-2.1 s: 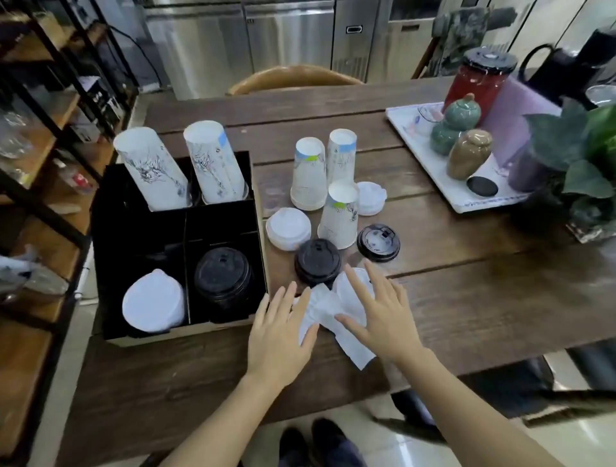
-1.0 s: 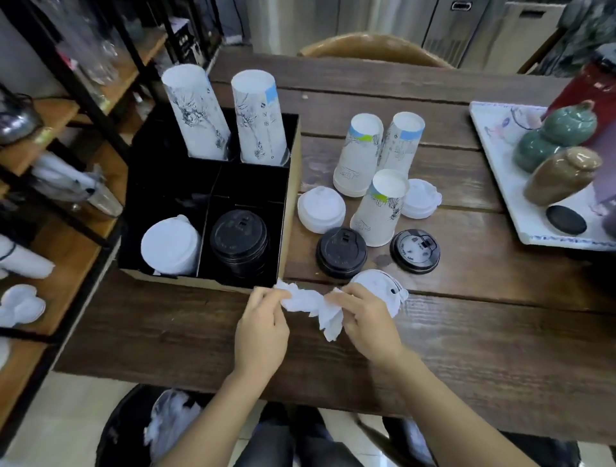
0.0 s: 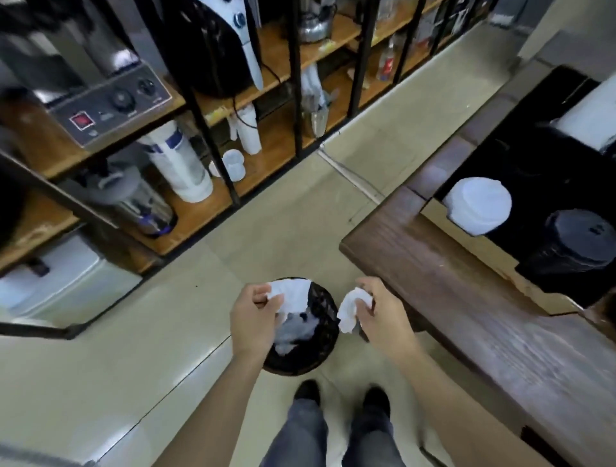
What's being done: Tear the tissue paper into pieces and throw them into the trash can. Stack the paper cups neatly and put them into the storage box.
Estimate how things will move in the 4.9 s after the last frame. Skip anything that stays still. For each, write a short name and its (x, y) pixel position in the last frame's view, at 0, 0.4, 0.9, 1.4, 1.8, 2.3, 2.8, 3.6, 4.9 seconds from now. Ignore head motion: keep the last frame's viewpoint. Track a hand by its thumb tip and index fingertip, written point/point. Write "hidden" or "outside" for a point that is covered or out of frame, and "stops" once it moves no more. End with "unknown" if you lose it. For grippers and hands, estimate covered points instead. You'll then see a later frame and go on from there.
white tissue piece: (289, 295) (261, 317) (275, 319) (275, 319) (275, 319) hidden hidden hidden hidden
white tissue piece: (352, 308) (308, 309) (296, 322) (294, 323) (294, 323) hidden hidden hidden hidden
left hand: (280, 296)/(275, 290) (249, 319)/(246, 316) (276, 327)/(260, 320) (254, 264)/(230, 241) (331, 167)/(305, 123) outside outside outside outside
right hand: (359, 297)/(356, 278) (317, 303)/(313, 295) (299, 322)/(309, 296) (268, 274)/(276, 220) (355, 194)/(395, 116) outside outside outside outside

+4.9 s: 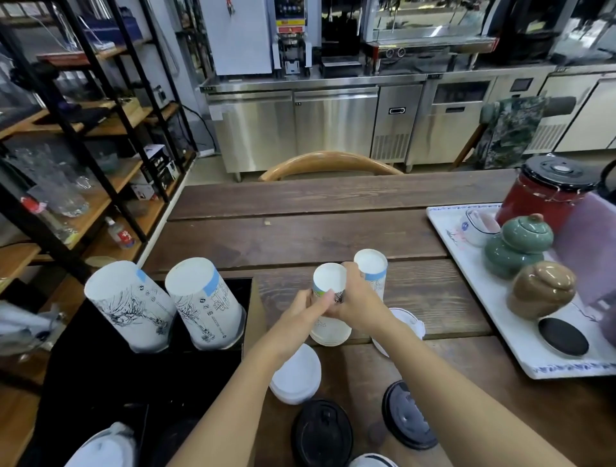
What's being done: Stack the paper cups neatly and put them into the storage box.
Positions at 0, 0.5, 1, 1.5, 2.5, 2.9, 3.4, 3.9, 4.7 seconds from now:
white printed paper cup: (330, 297) (340, 276) (396, 210) (372, 265) (380, 259) (367, 210) (198, 169) (193, 261) (197, 284)
white printed paper cup: (330, 332) (331, 315) (377, 254) hidden hidden hidden hidden hidden hidden
white printed paper cup: (371, 272) (371, 272) (371, 272) (366, 306) (365, 305) (345, 279) (197, 280) hidden hidden
left hand: (334, 290)/(330, 289) (321, 273)/(329, 268) (376, 215)/(389, 199) (377, 264)/(381, 256) (368, 266)/(367, 246) (343, 240)/(332, 205) (107, 214)/(154, 173) (165, 292)/(176, 270) (170, 321)/(146, 276)
right hand: (316, 306)/(334, 275) (321, 286)/(350, 250) (371, 219)/(406, 182) (356, 275)/(375, 246) (361, 286)/(384, 253) (338, 254)/(367, 206) (157, 242)/(205, 172) (155, 306)/(193, 264) (189, 325)/(243, 259)

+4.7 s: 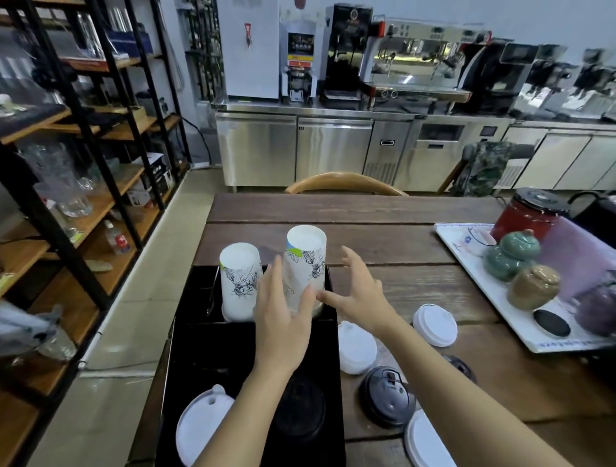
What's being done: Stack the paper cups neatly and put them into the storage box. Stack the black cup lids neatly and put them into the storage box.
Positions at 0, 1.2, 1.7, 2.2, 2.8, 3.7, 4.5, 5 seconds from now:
black cup lid: (387, 396) (403, 363) (464, 354) (454, 368) (449, 373) (331, 358) (293, 398) (297, 402)
black cup lid: (460, 369) (460, 369) (460, 369) (460, 369) (457, 394) (342, 395) hidden hidden
left hand: (312, 281)/(280, 251) (398, 365)/(393, 357) (456, 341)/(441, 332) (446, 350)/(432, 346) (447, 363)/(435, 364) (312, 355)/(313, 354) (273, 392)/(274, 416) (276, 398)/(269, 399)
right hand: (311, 290)/(340, 245) (409, 360)/(410, 338) (478, 351)/(482, 347) (466, 364)/(465, 366) (455, 376)/(455, 359) (337, 358)/(341, 331) (299, 378)/(301, 367) (301, 394)/(301, 360)

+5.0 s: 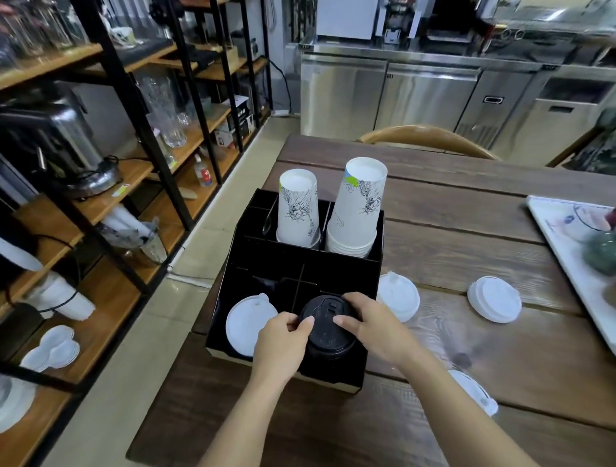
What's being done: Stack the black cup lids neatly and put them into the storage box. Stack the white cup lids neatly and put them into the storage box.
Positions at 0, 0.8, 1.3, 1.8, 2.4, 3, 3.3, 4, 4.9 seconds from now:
white cup lid: (473, 393) (467, 403) (463, 385) (437, 305) (408, 280) (439, 291) (445, 292) (465, 291) (465, 291)
white cup lid: (397, 296) (397, 296) (397, 296) (397, 296) (397, 296) (419, 324) (421, 328) hidden hidden
white cup lid: (495, 299) (495, 299) (495, 299) (495, 299) (495, 299) (495, 299) (495, 299) (496, 298) (477, 286)
left hand: (310, 313)/(304, 314) (456, 405)/(433, 357) (446, 385)/(436, 372) (411, 310)/(409, 300) (390, 295)/(379, 294) (414, 308)/(405, 313) (417, 313)/(410, 296) (467, 285)/(456, 265) (475, 290)/(464, 280)
right hand: (332, 316)/(339, 290) (458, 405)/(501, 384) (463, 396)/(475, 367) (437, 309)/(433, 305) (402, 277)/(404, 280) (430, 291)/(421, 289) (429, 292)/(418, 290) (512, 299)/(519, 299) (488, 290)/(497, 277)

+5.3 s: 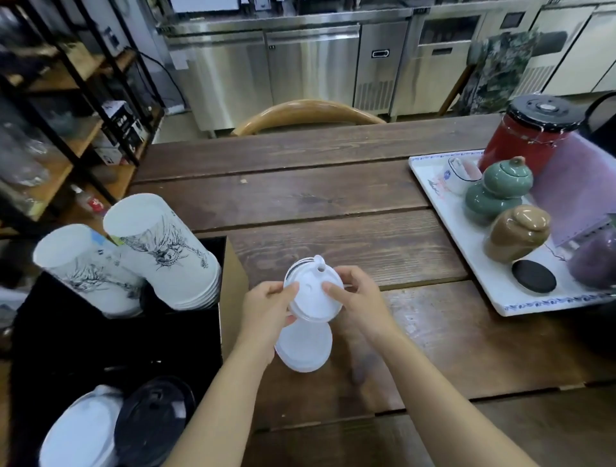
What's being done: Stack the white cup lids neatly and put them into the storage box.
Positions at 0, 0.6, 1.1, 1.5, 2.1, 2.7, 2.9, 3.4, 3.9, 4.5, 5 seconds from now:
white cup lid: (314, 289) (300, 335) (300, 341) (298, 338) (107, 410) outside (15, 457) (37, 449) (38, 447) (28, 466) outside
left hand: (297, 282)/(293, 283) (284, 334)/(288, 337) (297, 338)/(289, 334) (294, 332)/(285, 330) (85, 407)/(103, 395) outside outside/(3, 448) (26, 439)/(39, 432) (28, 434)/(46, 431) outside (42, 451)/(14, 414)
right hand: (323, 282)/(326, 272) (309, 308)/(304, 308) (301, 316)/(306, 330) (296, 314)/(307, 310) (132, 378)/(137, 354) (18, 446)/(67, 423) (26, 442)/(83, 401) (40, 435)/(98, 405) (44, 433)/(100, 397) (63, 375)/(89, 344) (70, 440)/(81, 401)

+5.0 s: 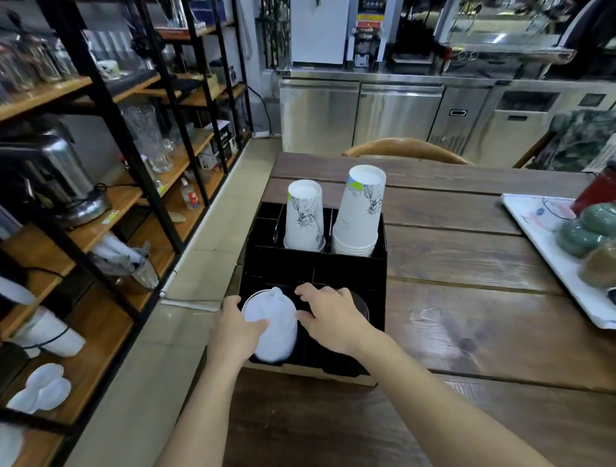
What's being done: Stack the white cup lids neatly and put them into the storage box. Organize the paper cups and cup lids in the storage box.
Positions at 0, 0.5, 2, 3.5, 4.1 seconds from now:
left hand: (264, 319)/(238, 296) (265, 312)/(255, 290) (376, 224)/(348, 174) (317, 265)/(314, 261) (336, 308)/(325, 303)
right hand: (301, 307)/(299, 290) (308, 322)/(301, 316) (359, 224)/(365, 180) (349, 260)/(349, 255) (350, 298)/(346, 296)

